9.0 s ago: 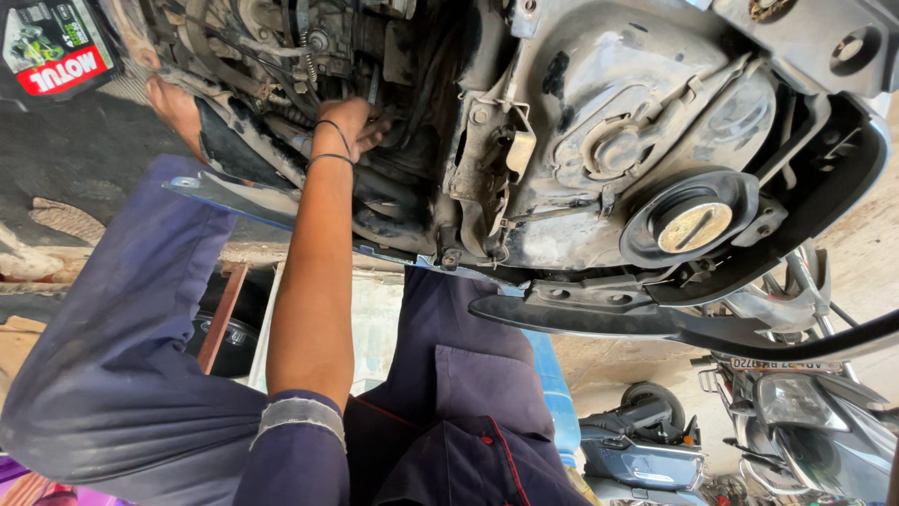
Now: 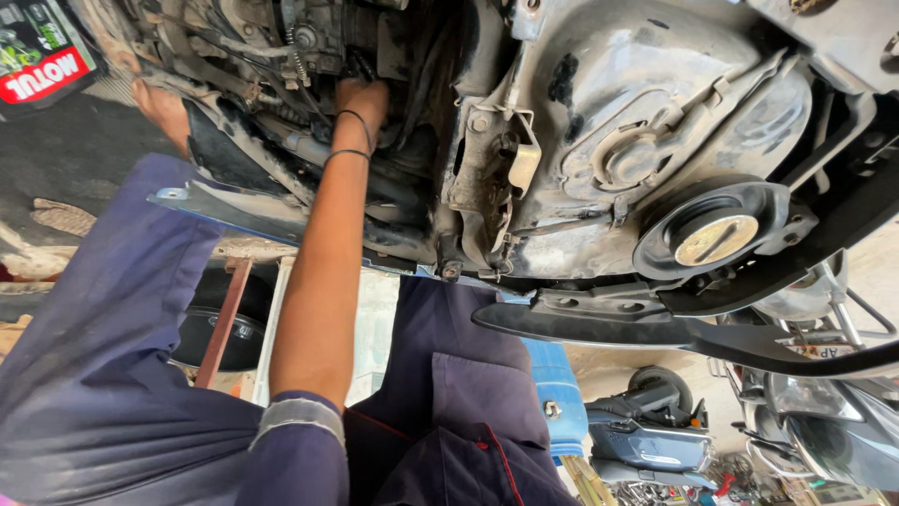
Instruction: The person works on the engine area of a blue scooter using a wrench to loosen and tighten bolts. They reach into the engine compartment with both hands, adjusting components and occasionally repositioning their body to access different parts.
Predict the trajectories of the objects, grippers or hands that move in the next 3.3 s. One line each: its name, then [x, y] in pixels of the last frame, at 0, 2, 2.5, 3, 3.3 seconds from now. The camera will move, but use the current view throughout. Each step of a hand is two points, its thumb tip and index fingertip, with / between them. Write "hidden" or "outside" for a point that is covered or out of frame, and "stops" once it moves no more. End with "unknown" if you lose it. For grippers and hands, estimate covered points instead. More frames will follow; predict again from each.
silver open-end wrench: [362, 70] [364, 67] [329, 71] [218, 267] [244, 326]
left hand: [380, 85]/[380, 90] [378, 87]/[378, 96] [343, 103]/[344, 118] [245, 303]/[265, 298] [255, 344]/[272, 337]

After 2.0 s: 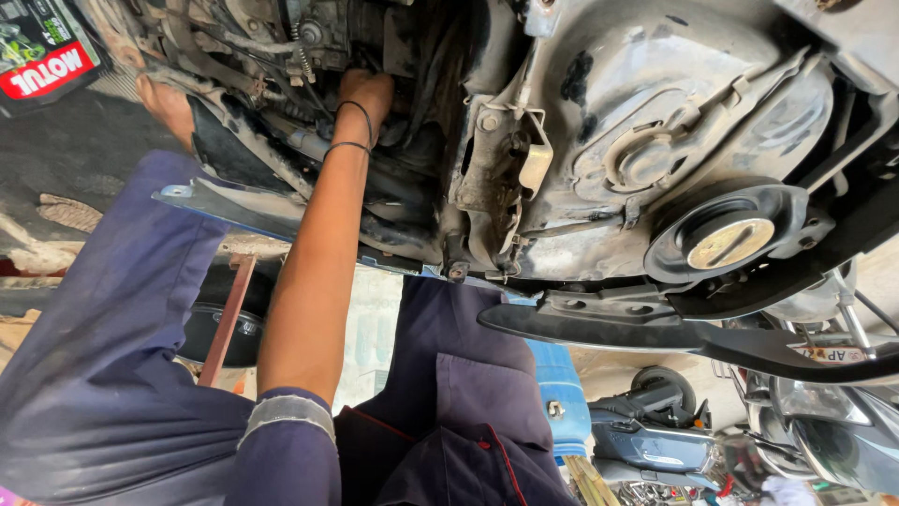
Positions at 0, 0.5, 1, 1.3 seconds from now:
silver open-end wrench: [369, 63] [335, 68] [222, 266] [247, 324]
left hand: [384, 84]/[383, 93] [349, 100]/[350, 115] [249, 302]/[269, 297] [259, 342]/[275, 336]

